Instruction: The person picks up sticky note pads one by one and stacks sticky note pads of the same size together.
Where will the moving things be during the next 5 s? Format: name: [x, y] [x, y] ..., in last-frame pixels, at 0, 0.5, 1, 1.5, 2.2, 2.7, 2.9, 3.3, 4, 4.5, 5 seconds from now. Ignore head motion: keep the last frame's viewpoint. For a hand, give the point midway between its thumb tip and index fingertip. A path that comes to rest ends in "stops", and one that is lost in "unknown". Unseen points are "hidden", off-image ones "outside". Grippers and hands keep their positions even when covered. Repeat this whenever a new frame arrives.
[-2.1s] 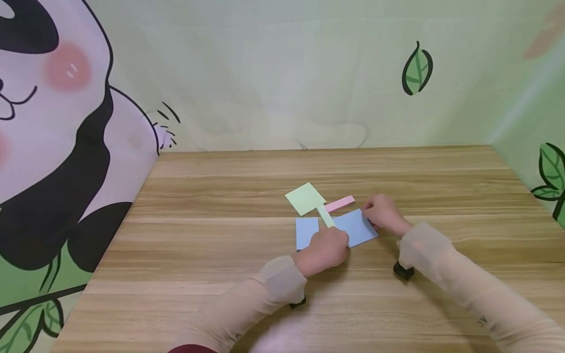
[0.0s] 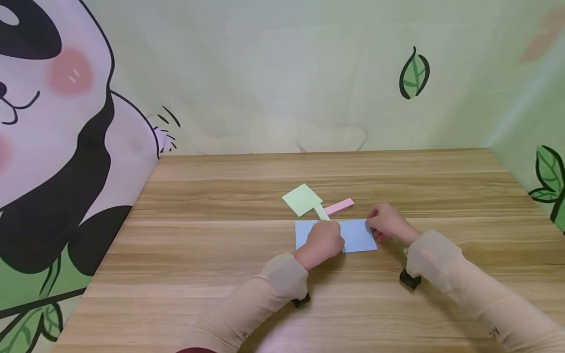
left hand: [328, 237] [328, 235] [328, 233] [328, 233] [328, 236] [327, 236] [324, 235] [320, 231] [310, 221] [299, 216] [291, 213]
right hand: [358, 218] [357, 220] [360, 221] [361, 223] [360, 226] [360, 225] [361, 221] [357, 212] [344, 203] [337, 196] [331, 191]

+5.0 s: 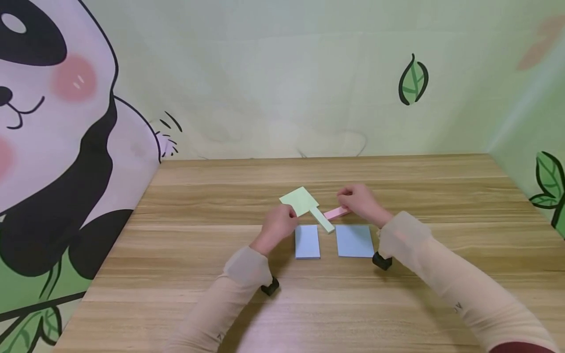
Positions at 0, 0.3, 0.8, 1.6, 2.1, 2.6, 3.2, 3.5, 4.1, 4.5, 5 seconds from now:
left hand: [291, 218] [289, 217] [287, 218] [285, 217] [285, 216] [285, 215] [286, 215] [287, 215] [287, 212] stops
right hand: [331, 196] [327, 195] [324, 195] [313, 190] [311, 191] [310, 192] [314, 196] stops

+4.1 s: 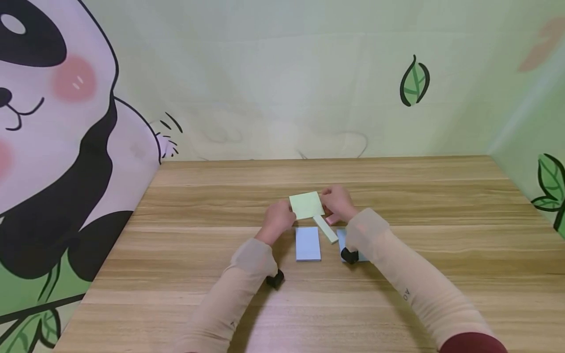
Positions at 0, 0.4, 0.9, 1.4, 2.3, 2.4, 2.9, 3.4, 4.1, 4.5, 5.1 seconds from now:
left hand: [287, 214] [286, 210] [287, 211] [288, 209] [287, 208] [289, 208] [292, 197] [299, 202] [306, 202] [308, 201] [312, 203]
right hand: [316, 195] [315, 195] [316, 195] [316, 195] [317, 195] [318, 193] [336, 196] [344, 207] [359, 223] stops

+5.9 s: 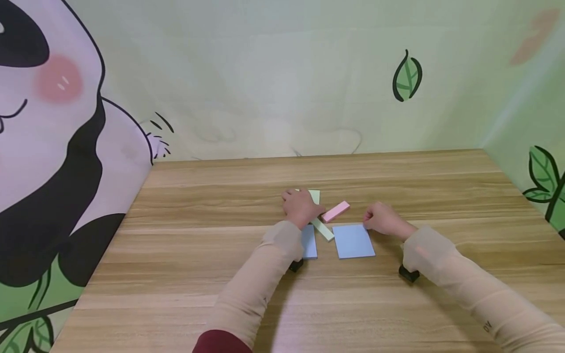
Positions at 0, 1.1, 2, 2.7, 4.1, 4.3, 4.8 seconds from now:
large green square sticky note pad: [305, 202] [307, 201] [308, 201] [310, 199] [336, 209] [340, 213] [347, 224]
left hand: [307, 200] [308, 199] [308, 198] [310, 194] [332, 207] [336, 210] [342, 218]

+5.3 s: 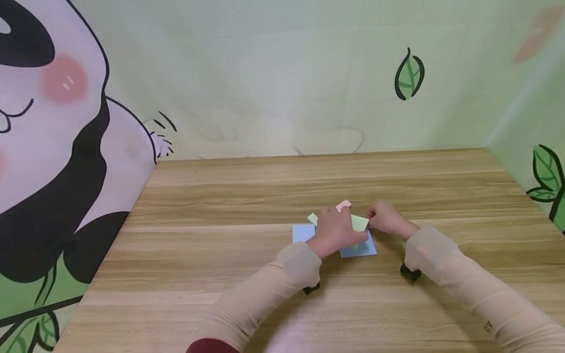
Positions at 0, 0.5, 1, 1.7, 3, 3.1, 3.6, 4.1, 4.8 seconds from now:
large green square sticky note pad: [350, 227] [352, 230] [350, 232] [348, 234] [353, 239] stops
left hand: [347, 222] [347, 224] [339, 222] [326, 226] [327, 233] [328, 234] [329, 236] stops

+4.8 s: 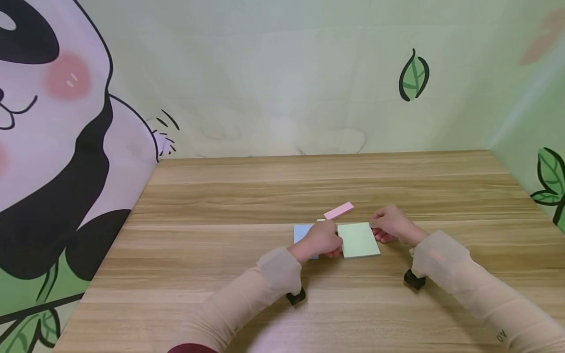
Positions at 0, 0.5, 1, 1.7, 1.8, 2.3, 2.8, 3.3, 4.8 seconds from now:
left hand: [330, 240] [330, 243] [335, 248] [336, 248] [337, 248] [339, 249] [340, 249] [341, 250] [333, 246]
right hand: [360, 222] [360, 222] [363, 228] [362, 228] [362, 225] [342, 218] [337, 222] [339, 221] [362, 228]

